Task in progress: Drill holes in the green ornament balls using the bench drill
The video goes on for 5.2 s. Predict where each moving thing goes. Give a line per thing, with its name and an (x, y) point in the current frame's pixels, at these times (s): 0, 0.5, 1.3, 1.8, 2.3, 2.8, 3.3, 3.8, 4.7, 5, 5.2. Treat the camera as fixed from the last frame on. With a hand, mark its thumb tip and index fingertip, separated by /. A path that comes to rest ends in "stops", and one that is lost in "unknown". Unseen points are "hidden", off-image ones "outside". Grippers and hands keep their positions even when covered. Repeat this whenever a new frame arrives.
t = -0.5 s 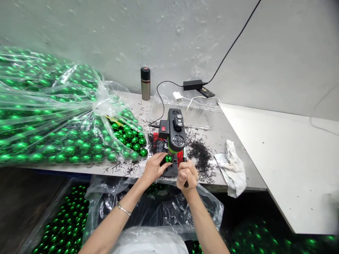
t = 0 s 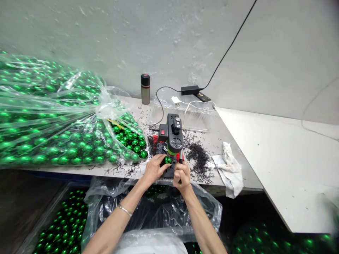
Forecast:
black drill press lever: (180, 178) (194, 172) (192, 174) (195, 171) (189, 178) (180, 175) (193, 175) (192, 176) (198, 168) (197, 170) (196, 171)
green ornament ball: (168, 160) (165, 180) hidden hidden hidden hidden hidden hidden hidden hidden hidden
green ornament ball: hidden hidden (159, 157) (165, 156) (168, 160) (168, 161) (166, 175) hidden hidden hidden hidden
green ornament ball: hidden hidden hidden hidden hidden hidden hidden (147, 139) (167, 157) stops
left hand: (169, 162)/(168, 155) (164, 174)/(160, 157) (162, 156)/(160, 153) (166, 158)/(165, 153) (168, 163)/(168, 156) (168, 163)/(167, 156) (164, 174)/(161, 161) (150, 142)/(149, 137) (167, 161)/(168, 154) stops
right hand: (178, 171)/(174, 176) (188, 158)/(184, 170) (187, 160)/(182, 170) (188, 157)/(184, 168) (184, 167)/(180, 174) (180, 172)/(175, 176) (187, 161)/(184, 173) (186, 162)/(182, 173) (190, 153)/(185, 163) (189, 154)/(184, 163) (189, 156)/(184, 166)

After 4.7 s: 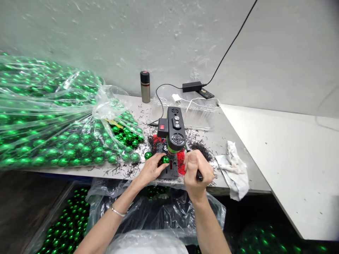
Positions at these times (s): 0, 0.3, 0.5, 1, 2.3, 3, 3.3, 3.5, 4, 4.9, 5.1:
black drill press lever: (198, 174) (197, 175) (196, 176) (193, 181) (183, 180) (193, 180) (194, 178) (198, 170) (198, 171) (195, 178) (195, 178)
green ornament ball: (166, 160) (167, 160) (167, 160) (168, 160) (168, 162) (163, 203) hidden hidden hidden hidden hidden
green ornament ball: (148, 156) (148, 156) (148, 156) (148, 156) (148, 156) (144, 154) (149, 150) (157, 158) (164, 159) stops
left hand: (167, 163)/(168, 155) (168, 163)/(168, 156) (168, 163)/(168, 156) (170, 165)/(169, 157) (170, 164)/(169, 156) (146, 155)/(148, 149) (153, 150)/(153, 144) (160, 156)/(160, 151) (166, 161)/(166, 155) (167, 166)/(167, 160) (167, 164)/(167, 158)
right hand: (190, 157)/(184, 168) (189, 158)/(184, 167) (189, 160)/(184, 171) (186, 166)/(182, 177) (178, 173)/(174, 179) (187, 164)/(183, 177) (188, 161)/(184, 175) (190, 154)/(187, 170) (190, 154)/(187, 170) (188, 163)/(184, 175) (188, 163)/(184, 175)

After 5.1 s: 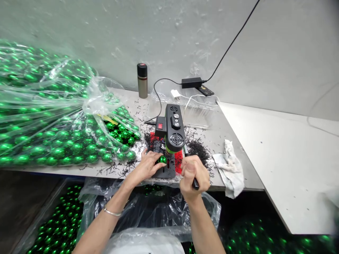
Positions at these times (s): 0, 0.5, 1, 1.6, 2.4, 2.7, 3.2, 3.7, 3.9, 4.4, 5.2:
black drill press lever: (194, 181) (194, 181) (195, 181) (191, 183) (183, 183) (183, 182) (198, 176) (191, 181) (191, 182) (192, 181) (198, 174)
green ornament ball: (163, 160) (159, 154) (165, 158) (165, 159) (165, 159) (165, 160) (163, 169) (148, 219) hidden hidden hidden
green ornament ball: (131, 155) (131, 155) (131, 155) (131, 155) (131, 155) (131, 155) (131, 155) (132, 153) (135, 152) (146, 148) (164, 158)
left hand: (164, 163)/(164, 157) (161, 157)/(161, 151) (165, 161)/(166, 156) (166, 163)/(167, 156) (166, 163)/(166, 156) (166, 163)/(167, 156) (167, 171)/(168, 160) (130, 149)/(133, 145) (137, 154)/(136, 152) (146, 146)/(147, 141) (165, 161)/(163, 154)
right hand: (187, 164)/(182, 177) (187, 164)/(182, 176) (187, 164)/(182, 176) (185, 168)/(180, 179) (180, 178)/(174, 180) (180, 177)/(175, 180) (188, 160)/(184, 174) (187, 164)/(182, 178) (186, 165)/(181, 179) (186, 164)/(182, 177) (190, 156)/(186, 171)

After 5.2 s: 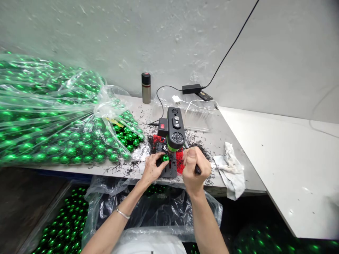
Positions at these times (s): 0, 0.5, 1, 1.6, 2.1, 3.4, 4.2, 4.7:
black drill press lever: (197, 168) (195, 171) (186, 180) (183, 180) (195, 171) (193, 175) (193, 175) (183, 180)
green ornament ball: hidden hidden hidden hidden hidden (154, 151) (167, 159) (167, 158)
left hand: (167, 161)/(165, 154) (167, 163)/(166, 156) (169, 163)/(168, 157) (169, 163)/(168, 157) (169, 166)/(168, 158) (155, 149)/(153, 147) (170, 163)/(168, 155) (170, 164)/(168, 156)
right hand: (188, 152)/(185, 165) (188, 155)/(184, 167) (183, 169)/(178, 175) (182, 176)/(176, 177) (188, 157)/(184, 170) (188, 159)/(183, 172) (187, 160)/(182, 172) (182, 173)/(176, 178)

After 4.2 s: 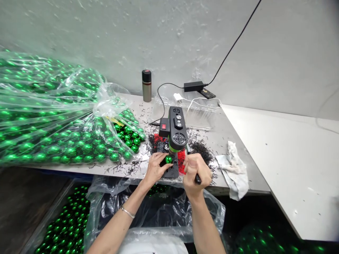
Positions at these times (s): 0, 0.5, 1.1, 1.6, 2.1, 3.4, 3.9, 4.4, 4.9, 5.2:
black drill press lever: (197, 177) (185, 181) (183, 179) (193, 180) (191, 180) (198, 177) (185, 181) (183, 179) (196, 177) (192, 179)
green ornament ball: (169, 159) (169, 158) (168, 158) (167, 181) (156, 198) hidden hidden hidden hidden hidden
green ornament ball: hidden hidden hidden hidden (138, 146) (169, 159) (169, 158) (169, 158) (167, 172) (161, 205)
left hand: (171, 162)/(170, 155) (172, 163)/(169, 156) (171, 163)/(170, 155) (160, 171)/(160, 157) (141, 149)/(141, 142) (170, 161)/(169, 157) (170, 162)/(169, 157) (170, 163)/(169, 158) (169, 177)/(167, 161) (141, 144)/(141, 141)
right hand: (190, 161)/(185, 173) (184, 174)/(178, 179) (182, 174)/(176, 178) (188, 164)/(183, 176) (187, 165)/(182, 178) (190, 160)/(186, 172) (183, 173)/(178, 178) (182, 175)/(177, 178) (190, 160)/(185, 173) (188, 165)/(183, 177)

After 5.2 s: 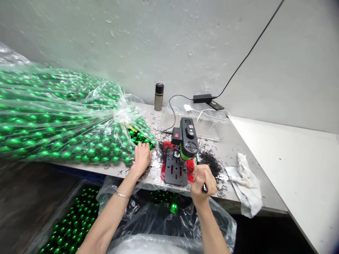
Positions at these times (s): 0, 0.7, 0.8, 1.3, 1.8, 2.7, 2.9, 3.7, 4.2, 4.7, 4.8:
black drill press lever: (203, 186) (203, 186) (203, 186) (203, 186) (213, 175) (210, 179) (209, 182) (196, 189) (200, 188) (204, 186) (204, 186)
green ornament ball: hidden (158, 153) (159, 154) (159, 154) (162, 154) (183, 163) (185, 161) (183, 156) (182, 161) (171, 201) (171, 201)
left hand: (152, 150)/(152, 146) (158, 157)/(157, 148) (155, 157)/(158, 150) (154, 154)/(158, 152) (157, 154)/(160, 151) (180, 171)/(178, 164) (181, 170)/(179, 163) (181, 171)/(179, 165) (181, 170)/(180, 164) (158, 155)/(160, 152) (154, 146)/(155, 146)
right hand: (200, 171)/(195, 183) (199, 172)/(194, 183) (199, 171)/(194, 183) (198, 172)/(195, 183) (204, 160)/(200, 173) (203, 162)/(199, 175) (202, 166)/(197, 177) (194, 183)/(188, 185) (197, 176)/(192, 184) (200, 170)/(196, 183) (199, 171)/(195, 183)

